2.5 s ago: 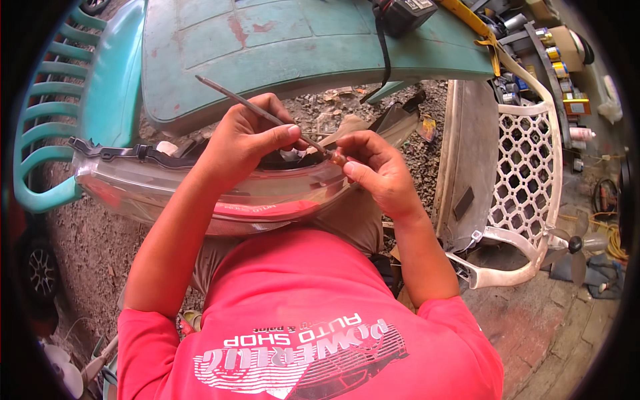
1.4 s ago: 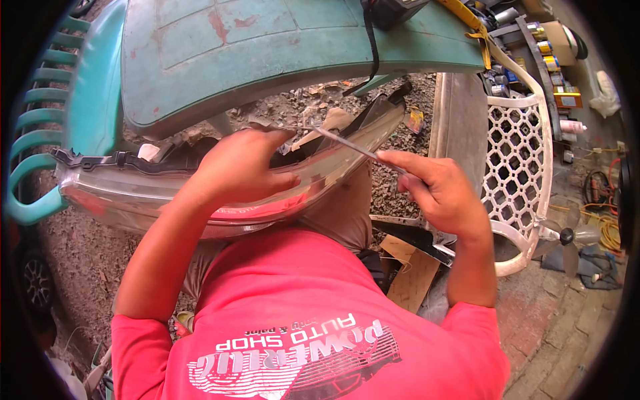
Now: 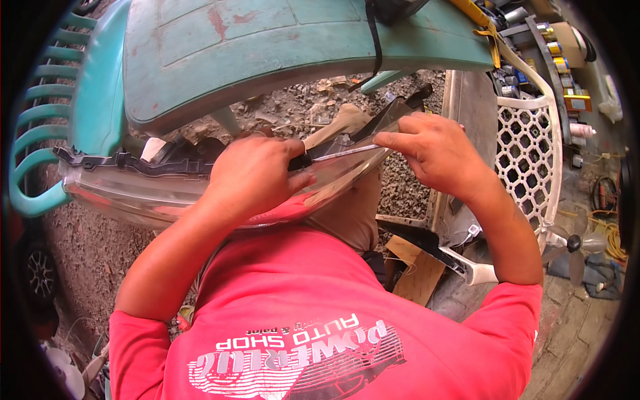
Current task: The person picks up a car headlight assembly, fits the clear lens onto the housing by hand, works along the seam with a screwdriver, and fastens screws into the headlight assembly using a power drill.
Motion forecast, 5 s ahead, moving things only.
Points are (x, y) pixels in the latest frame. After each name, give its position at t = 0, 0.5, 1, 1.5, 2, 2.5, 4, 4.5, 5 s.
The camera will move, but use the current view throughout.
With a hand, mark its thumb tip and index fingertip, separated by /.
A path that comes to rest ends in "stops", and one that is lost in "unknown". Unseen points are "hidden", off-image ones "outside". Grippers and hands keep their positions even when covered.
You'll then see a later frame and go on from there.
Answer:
car headlight assembly: (250, 183) (250, 184) (250, 183) (255, 185) (256, 189) (242, 182) (243, 176) (237, 183) (239, 186)
screwdriver with orange-red handle: (375, 147) (368, 144) (366, 162) (377, 150) (281, 139) (438, 53) outside (424, 12) (424, 12)
left hand: (309, 179)/(291, 162) (308, 178)/(288, 162) (309, 177)/(287, 160) (304, 159)/(286, 156) (304, 136)/(302, 145) (310, 180)/(292, 153) (306, 219)/(287, 152) (300, 221)/(286, 161) (297, 222)/(286, 167)
right hand: (406, 149)/(384, 139) (394, 145)/(376, 137) (377, 168)/(368, 163) (388, 162)/(377, 161) (290, 152)/(290, 125) (405, 73)/(400, 69) (429, 11)/(434, 2) (333, 147)/(338, 108) (293, 190)/(305, 155)

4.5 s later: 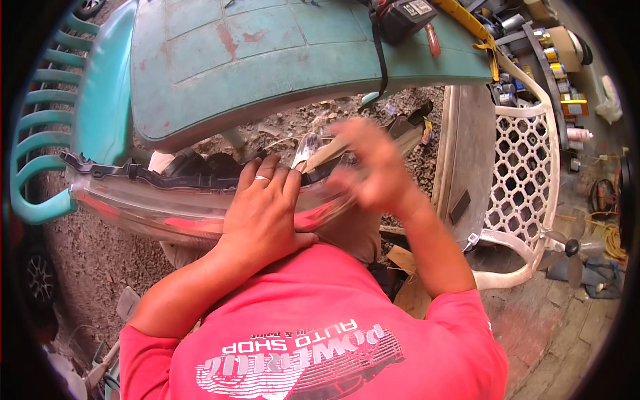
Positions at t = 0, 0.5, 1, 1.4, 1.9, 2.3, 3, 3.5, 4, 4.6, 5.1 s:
car headlight assembly: (245, 198) (247, 201) (246, 204) (213, 203) (197, 202) (183, 206) (181, 208) (187, 207) (193, 206) (188, 203) (183, 205)
left hand: (307, 234)/(293, 176) (303, 235)/(293, 182) (218, 213)/(195, 159) (234, 203)/(214, 166) (39, 168)/(47, 156) (48, 154)/(74, 152) (54, 154)/(71, 151) (80, 151)/(75, 155) (86, 150)/(87, 154) (84, 150)/(79, 148) (183, 235)/(144, 163)
right hand: (339, 164)/(344, 126) (300, 204)/(311, 170) (303, 202)/(316, 171) (271, 221)/(277, 155) (267, 235)/(270, 162) (266, 233)/(270, 162) (267, 235)/(271, 163) (267, 234)/(271, 163) (267, 231)/(270, 164) (213, 247)/(192, 169) (212, 249)/(192, 174)

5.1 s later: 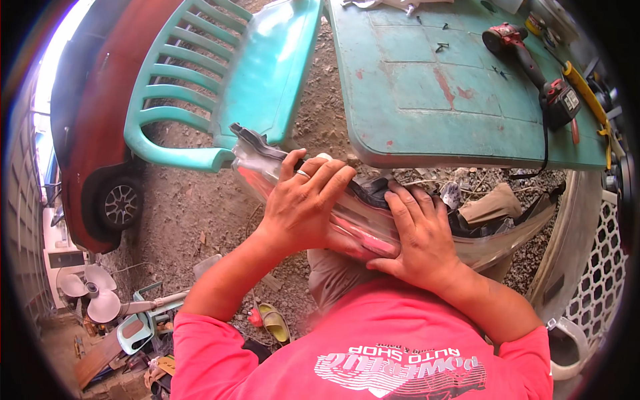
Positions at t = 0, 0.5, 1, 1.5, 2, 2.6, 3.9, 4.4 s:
car headlight assembly: (372, 218) (378, 223) (359, 247) (346, 242) (348, 253) (356, 251) (419, 233) (421, 235)
left hand: (361, 244)/(348, 168) (360, 257)/(344, 184) (309, 310)/(289, 277) (189, 243)/(169, 210) (220, 283)/(220, 240) (244, 300)/(240, 257) (315, 240)/(306, 228) (321, 242)/(306, 227)
right hand: (375, 264)/(390, 195) (387, 277)/(403, 196) (443, 293)/(454, 232) (445, 291)/(461, 254) (476, 234)/(491, 203) (489, 206)/(491, 199) (571, 222)/(556, 216) (569, 221)/(552, 220)

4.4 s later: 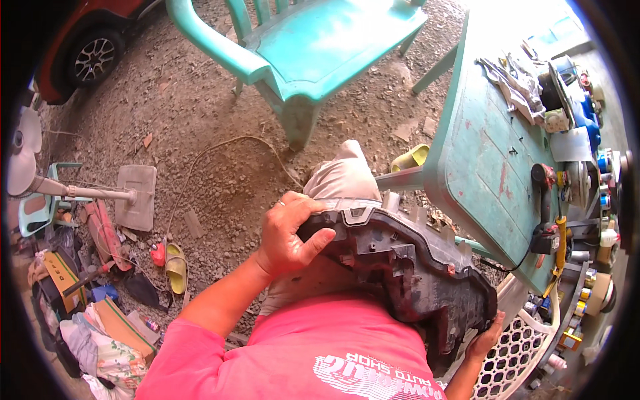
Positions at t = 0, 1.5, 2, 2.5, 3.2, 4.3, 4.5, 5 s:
car headlight assembly: (408, 270) (424, 283) (438, 285) (436, 284) (420, 273) (444, 287) (443, 289) (449, 297)
left hand: (337, 235)/(324, 210) (400, 265)/(415, 196) (385, 264)/(405, 199) (365, 260)/(381, 190) (363, 245)/(374, 176) (394, 327)/(465, 243) (404, 319)/(467, 250) (413, 303)/(458, 242)
right hand: (505, 315)/(492, 307) (452, 316)/(473, 300) (455, 315)/(482, 293) (479, 306)/(487, 281) (441, 311)/(457, 305) (480, 303)/(497, 297) (474, 300)/(491, 295) (449, 335)/(491, 296)

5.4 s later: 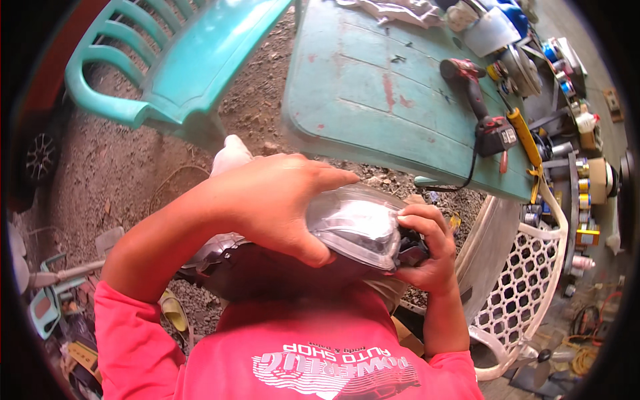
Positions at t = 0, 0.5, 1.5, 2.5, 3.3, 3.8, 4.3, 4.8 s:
car headlight assembly: (325, 245) (323, 243) (348, 224) (344, 208) (339, 217) (340, 218) (322, 230) (320, 234)
left hand: (311, 256)/(341, 173) (327, 251)/(338, 186) (286, 215)/(312, 165) (275, 208)/(303, 159) (311, 195)/(327, 161) (319, 206)/(333, 173) (328, 226)/(333, 185) (302, 186)/(285, 180)
right hand: (380, 264)/(401, 220) (379, 258)/(395, 210) (557, 359)/(571, 306) unknown

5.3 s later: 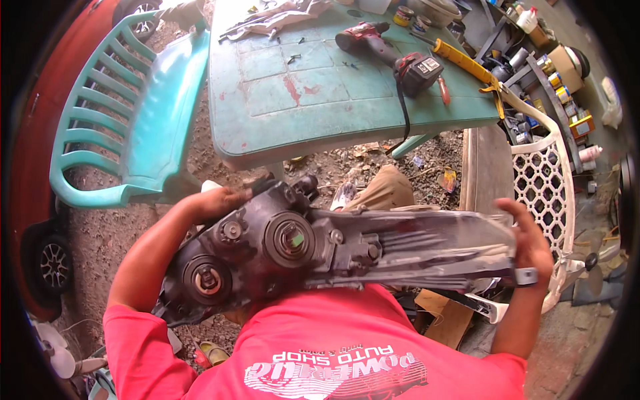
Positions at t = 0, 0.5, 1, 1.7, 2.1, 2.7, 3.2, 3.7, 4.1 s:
car headlight assembly: (330, 248) (321, 239) (321, 245) (327, 227) (329, 226) (322, 215) (322, 218) (296, 211) (286, 206)
left hand: (252, 193)/(245, 209) (247, 200)/(248, 211) (294, 194)/(268, 193) (381, 231)/(369, 197) (375, 216)/(359, 204) (363, 210)/(352, 198) (368, 210)/(354, 205) (372, 208)/(357, 203) (370, 215)/(362, 197)
right hand: (517, 256)/(493, 205) (502, 172)/(484, 189) (472, 144)/(468, 160) (454, 159)/(447, 160) (440, 162)/(447, 165) (376, 208)/(377, 183) (378, 209)/(379, 190) (378, 211)/(379, 189) (402, 147)/(404, 114)

